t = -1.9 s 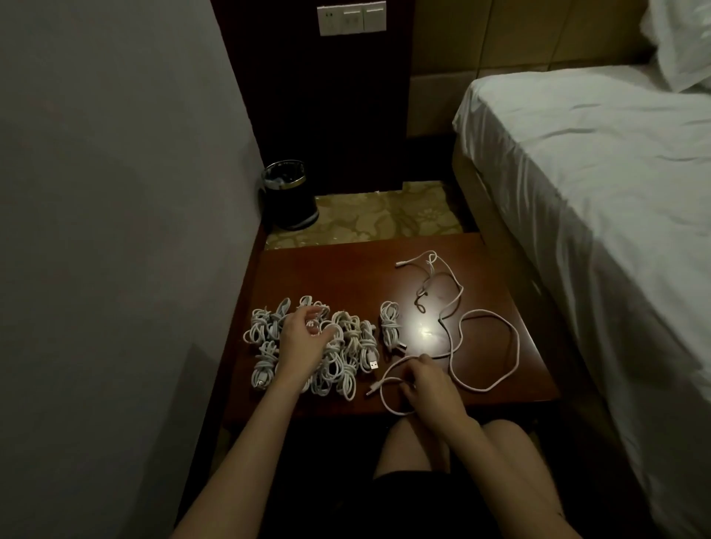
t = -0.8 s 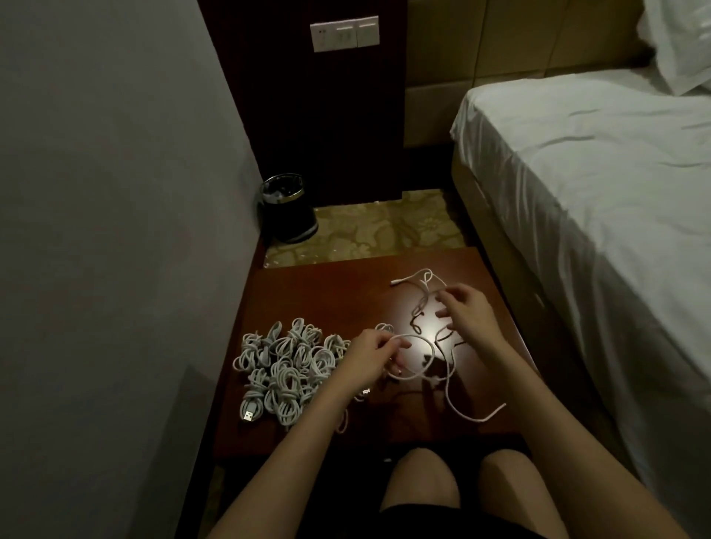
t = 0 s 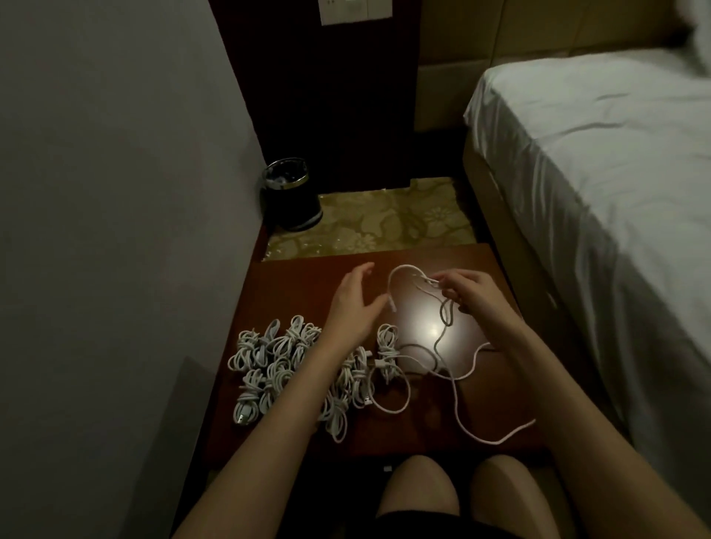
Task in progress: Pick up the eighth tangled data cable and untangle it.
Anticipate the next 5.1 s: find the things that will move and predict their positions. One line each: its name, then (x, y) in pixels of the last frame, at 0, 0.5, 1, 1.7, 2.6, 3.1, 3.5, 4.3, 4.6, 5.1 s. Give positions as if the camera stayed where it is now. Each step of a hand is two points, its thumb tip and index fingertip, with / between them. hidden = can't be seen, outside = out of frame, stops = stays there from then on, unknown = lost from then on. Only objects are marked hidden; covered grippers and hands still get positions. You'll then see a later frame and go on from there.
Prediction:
long white data cable: (444, 350) (465, 382) (484, 443) (446, 469) (492, 475) (461, 488) outside (434, 460) (340, 453) (435, 538)
left hand: (386, 293)/(373, 261) (426, 295)/(434, 280) (445, 299)/(482, 320) (341, 280)/(406, 322) (332, 280)/(374, 365) (473, 368)/(457, 528) outside (406, 299)/(532, 397) (256, 273)/(282, 367) (520, 444)/outside
right hand: (438, 279)/(424, 282) (431, 321)/(421, 335) (450, 375)/(449, 395) (417, 443)/(411, 456) (513, 429)/(507, 442) (410, 496)/(457, 416) (510, 455)/(512, 449) (452, 406)/(449, 450) (427, 507)/(413, 502) (391, 527)/(453, 482)

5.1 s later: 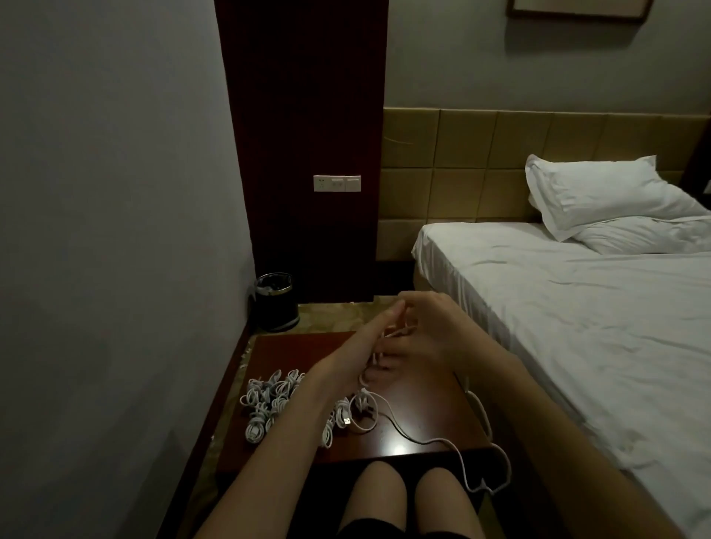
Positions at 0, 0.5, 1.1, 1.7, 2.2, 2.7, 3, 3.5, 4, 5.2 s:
long white data cable: (387, 339) (384, 330) (369, 385) (385, 453) (397, 483) outside (403, 537) outside outside outside
left hand: (405, 302)/(402, 342) (392, 296)/(409, 338) (345, 330)/(359, 360) (383, 390)/(405, 442) (406, 423)/(415, 496) (409, 506)/outside (402, 494)/(444, 532) (333, 485)/(360, 531) (310, 483)/(340, 531) outside
right hand: (374, 345)/(392, 327) (404, 312)/(398, 309) (389, 395)/(387, 393) (358, 496)/(370, 472) (417, 465)/(415, 455) (433, 527)/(419, 512) (416, 512)/(416, 511) outside outside outside

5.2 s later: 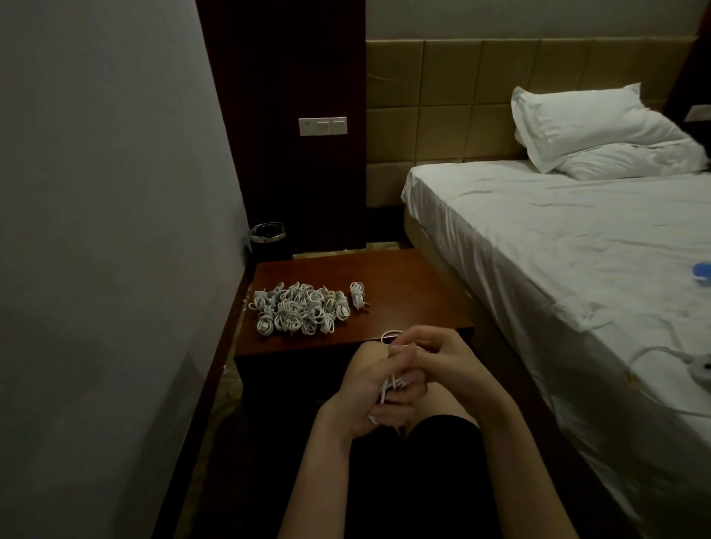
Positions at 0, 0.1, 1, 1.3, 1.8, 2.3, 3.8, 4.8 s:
long white data cable: (390, 386) (393, 387) (362, 362) (346, 362) (329, 350) (379, 382) (384, 327) (397, 348)
left hand: (428, 349)/(420, 369) (429, 346)/(421, 372) (343, 316)/(367, 339) (325, 314)/(342, 334) (331, 310)/(343, 343) (385, 316)/(414, 372) (360, 294)/(356, 298) (385, 315)/(387, 307)
right hand: (390, 351)/(388, 354) (401, 344)/(390, 353) (372, 361)/(373, 368) (386, 373)/(376, 375) (369, 378)/(363, 375) (373, 363)/(384, 351) (381, 334)/(380, 373) (386, 324)/(392, 352)

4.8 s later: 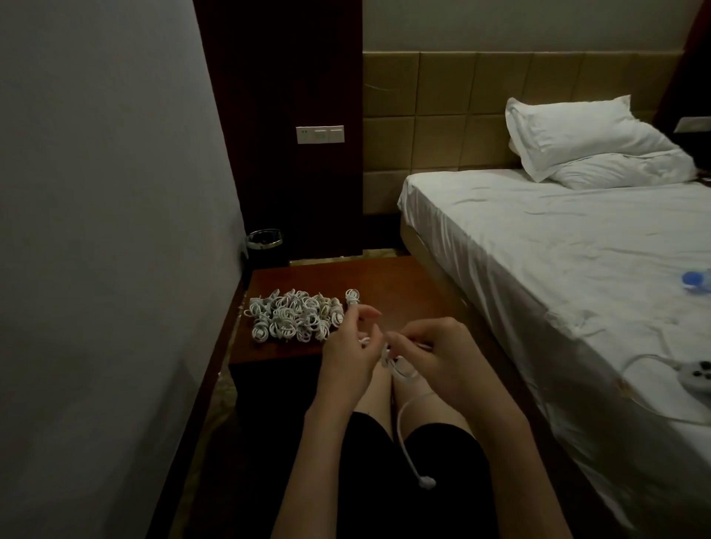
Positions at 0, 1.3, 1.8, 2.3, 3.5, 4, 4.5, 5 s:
long white data cable: (389, 356) (370, 341) (395, 373) (371, 348) (378, 326) (377, 321) (397, 325) (399, 324)
left hand: (378, 323)/(380, 314) (344, 317)/(348, 312) (388, 336)/(398, 332) (348, 322)/(363, 320) (367, 318)/(384, 324) (371, 311)/(391, 309) (391, 317)/(402, 315) (390, 319)/(406, 324)
right hand: (378, 332)/(383, 360) (370, 359)/(367, 391) (386, 343)/(392, 360) (366, 349)/(376, 381) (394, 329)/(389, 320) (394, 325)/(398, 323) (400, 320)/(408, 303) (411, 319)/(417, 298)

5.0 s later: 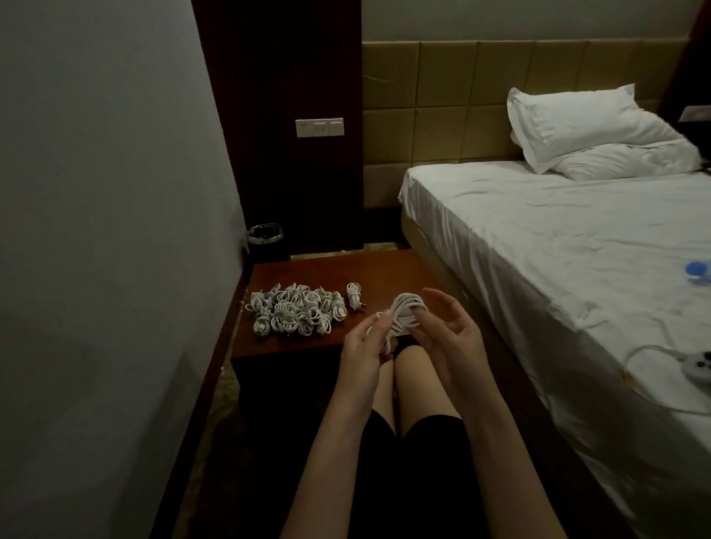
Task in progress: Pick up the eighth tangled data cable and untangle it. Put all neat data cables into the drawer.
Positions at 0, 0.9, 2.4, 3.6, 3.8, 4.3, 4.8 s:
long white data cable: (401, 317) (406, 331) (385, 312) (372, 310) stops
wooden nightstand drawer: hidden hidden hidden (358, 362) (358, 362) (358, 364) (365, 391)
left hand: (392, 311)/(408, 316) (403, 323)/(423, 328) (382, 313)/(377, 310) (352, 360)/(354, 361) (348, 367)/(351, 367) (355, 371)/(353, 372) (353, 396)/(351, 402)
right hand: (413, 311)/(419, 290) (414, 307)/(416, 305) (388, 305)/(395, 301) (372, 369)/(368, 373) (363, 370)/(359, 369) (363, 371)/(364, 377) (373, 409)/(379, 418)

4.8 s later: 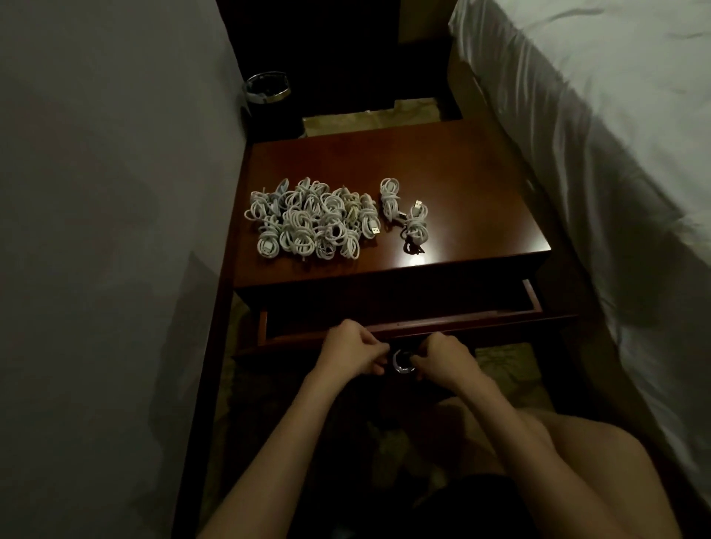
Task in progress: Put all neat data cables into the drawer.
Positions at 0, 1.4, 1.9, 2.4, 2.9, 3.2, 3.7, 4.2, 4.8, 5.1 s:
long white data cable: (416, 224) (437, 218) (494, 297) (505, 304) (508, 295) (508, 295) (508, 295) (508, 295) hidden hidden
white bundled data cable: (390, 199) (400, 180) (452, 248) (483, 288) (490, 273) (490, 273) (490, 273) (490, 273) hidden hidden
white bundled USB cable: (369, 217) (369, 217) (369, 217) (369, 217) (369, 217) (367, 215) (389, 229) (433, 239) (471, 311) (485, 314)
yellowish bundled data cable: (350, 208) (350, 208) (350, 208) (350, 208) (350, 208) (350, 208) (362, 209) (380, 233) (446, 317) (465, 327)
wooden nightstand drawer: (402, 337) (406, 354) stops
left hand: (387, 344)/(384, 351) (390, 196)/(397, 193) (440, 274)/(443, 271) (478, 310)/(474, 309) (449, 299)/(452, 296) (360, 236)/(363, 231) (360, 207)/(356, 189) (378, 215)/(380, 207) (443, 304)/(449, 295) (461, 322)/(459, 305)
right hand: (411, 354)/(416, 363) (428, 235)/(439, 227) (484, 309)/(494, 300) (512, 316)/(513, 314) (483, 249)/(481, 249) (375, 221)/(377, 208) (386, 235)/(387, 216) (431, 247)/(432, 231) (467, 313)/(464, 292) (475, 318)/(479, 294)

